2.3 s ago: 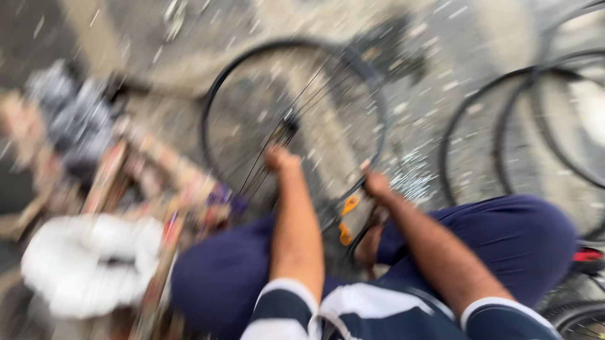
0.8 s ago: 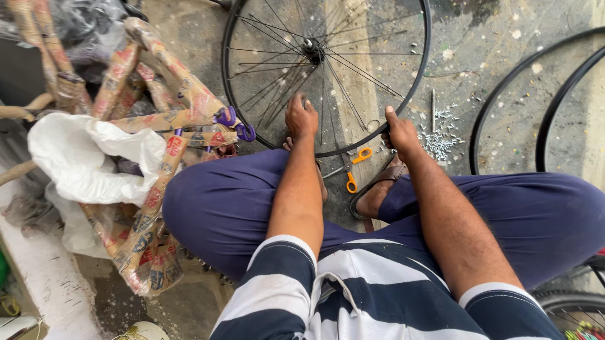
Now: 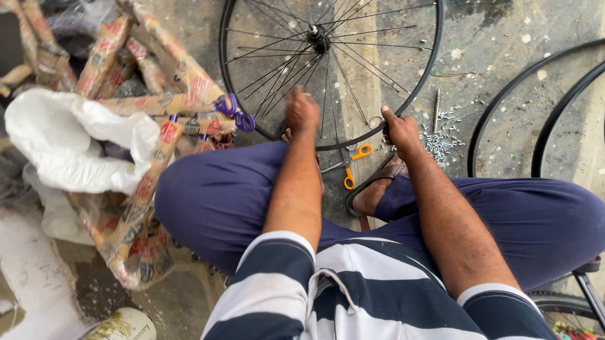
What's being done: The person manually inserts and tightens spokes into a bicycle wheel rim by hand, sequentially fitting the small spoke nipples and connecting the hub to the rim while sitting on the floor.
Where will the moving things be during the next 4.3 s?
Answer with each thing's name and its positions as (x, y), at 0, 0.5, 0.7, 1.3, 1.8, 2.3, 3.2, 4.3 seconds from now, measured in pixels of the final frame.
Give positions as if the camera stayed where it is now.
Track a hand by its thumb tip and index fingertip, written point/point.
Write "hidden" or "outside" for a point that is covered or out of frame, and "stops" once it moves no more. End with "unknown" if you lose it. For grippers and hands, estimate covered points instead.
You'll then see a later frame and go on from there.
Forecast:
black spoked bicycle wheel: (326, 42) (327, 43) (327, 46) (323, 57) (325, 61) (329, 67) (328, 61) (324, 50)
left hand: (307, 87)/(300, 81) (373, 95)/(370, 94) (385, 87)/(383, 85) (403, 103)/(398, 103) (412, 94)/(406, 94) (411, 94)/(405, 95) (419, 100)/(411, 105) (415, 99)/(409, 103)
right hand: (385, 105)/(384, 126) (376, 116)/(379, 130) (387, 110)/(381, 130) (416, 115)/(417, 111) (424, 111)/(425, 107) (414, 111)/(416, 107) (411, 113)/(416, 107) (406, 114)/(411, 106)

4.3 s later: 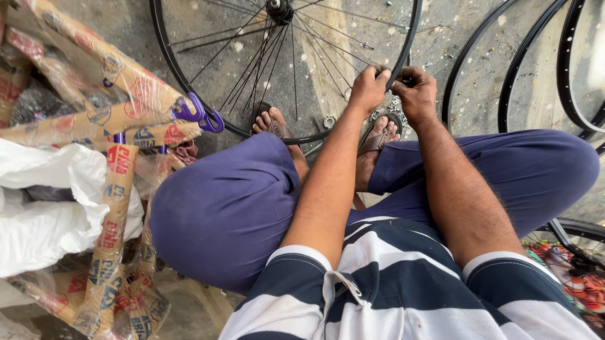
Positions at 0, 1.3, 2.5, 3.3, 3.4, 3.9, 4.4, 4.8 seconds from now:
black spoked bicycle wheel: (284, 15) (285, 13) (283, 11) (285, 29) (285, 32) (288, 40) stops
left hand: (393, 62)/(384, 66) (389, 60)/(381, 65) (373, 62)/(352, 60) (383, 67)/(379, 62) stops
right hand: (385, 80)/(390, 71) (404, 73)/(404, 68) (396, 75)/(393, 67) (397, 84)/(396, 80) (397, 84)/(397, 77) (393, 82)/(396, 76) (393, 86)/(394, 82) (389, 81)/(394, 77)

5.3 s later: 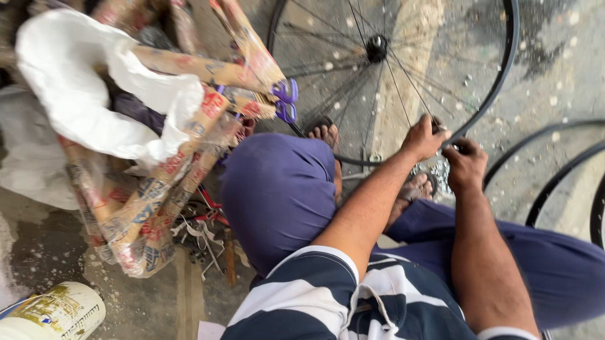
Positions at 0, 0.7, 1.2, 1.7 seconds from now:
left hand: (458, 125)/(441, 115) (453, 121)/(437, 112) (445, 137)/(444, 130) (442, 134)/(444, 130)
right hand: (444, 146)/(448, 140) (444, 139)/(448, 133) (449, 132)/(440, 134) (452, 134)/(442, 134)

